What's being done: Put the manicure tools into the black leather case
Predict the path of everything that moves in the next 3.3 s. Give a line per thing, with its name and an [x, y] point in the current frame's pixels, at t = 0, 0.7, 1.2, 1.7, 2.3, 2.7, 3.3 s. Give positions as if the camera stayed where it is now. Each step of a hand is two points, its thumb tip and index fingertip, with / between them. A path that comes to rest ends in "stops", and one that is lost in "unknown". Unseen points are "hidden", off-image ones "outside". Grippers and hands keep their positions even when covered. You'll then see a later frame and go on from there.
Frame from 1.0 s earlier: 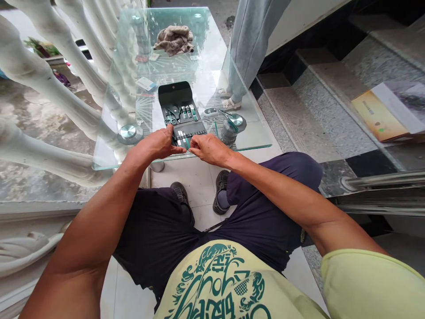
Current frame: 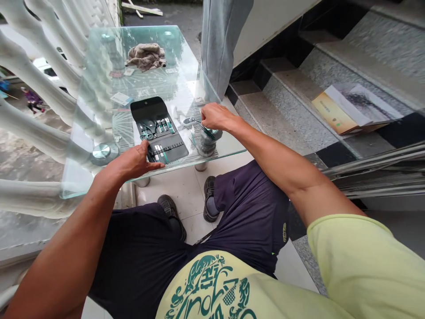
thin teal and steel manicure pick: hidden [196, 108] [188, 115] [178, 122] [176, 127] [175, 129] [165, 139]

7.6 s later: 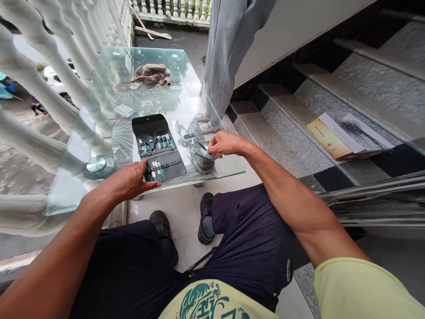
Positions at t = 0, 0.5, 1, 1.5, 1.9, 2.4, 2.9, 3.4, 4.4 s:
teal manicure tool with flat steel tip: [203, 147] [206, 145] [182, 165] [169, 177] [166, 175] [163, 171] stops
right hand: [211, 155]/[214, 155] [209, 151]/[212, 153] [185, 170]/[192, 172] [169, 181]/[177, 186] [168, 179]/[172, 183] [166, 174]/[169, 178] [216, 142]/[212, 144] [206, 155]/[204, 153] [208, 157]/[206, 157]

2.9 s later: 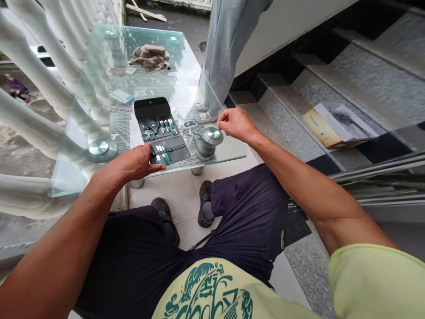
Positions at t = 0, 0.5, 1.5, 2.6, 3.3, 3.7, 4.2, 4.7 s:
long teal and steel manicure tool: [201, 137] [201, 137] [203, 138] [198, 139] [172, 159] [173, 158] [171, 154] [170, 151]
right hand: [218, 127]/[215, 129] [208, 140]/[206, 139] [210, 142]/[207, 143] [203, 148]/[203, 150] [177, 167]/[181, 163] [176, 166]/[180, 161] [173, 164]/[178, 160] [194, 135]/[196, 135]

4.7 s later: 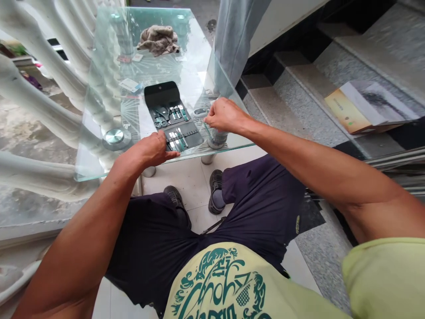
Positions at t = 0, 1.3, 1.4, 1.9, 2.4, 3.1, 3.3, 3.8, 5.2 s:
slim dark teal manicure tool: hidden hidden [200, 136] [190, 143] [187, 142] [184, 138] stops

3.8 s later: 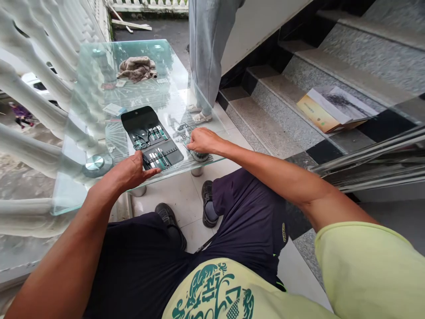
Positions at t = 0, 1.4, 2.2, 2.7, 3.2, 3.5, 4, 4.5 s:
thin steel manicure stick: hidden [184, 135] [172, 156] [170, 158] [172, 159] [172, 160] [168, 157] [169, 155]
right hand: [193, 145]/[194, 147] [192, 140]/[188, 142] [180, 161]/[180, 166] [176, 157]/[176, 162] [177, 162]/[182, 161] [179, 163]/[181, 163] [175, 159]/[178, 164] [200, 133]/[200, 138]

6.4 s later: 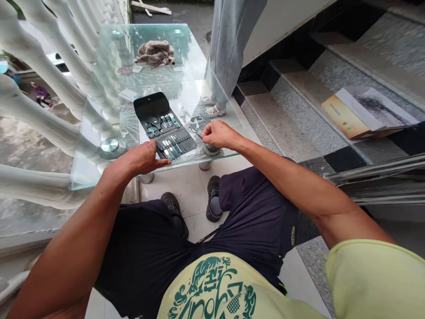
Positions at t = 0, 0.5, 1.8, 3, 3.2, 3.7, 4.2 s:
thin dark manicure pick: [199, 136] [189, 146] [189, 146] [186, 142] stops
right hand: [206, 142]/[205, 144] [188, 153]/[195, 146] [195, 151]/[196, 146] [189, 148]/[192, 141] stops

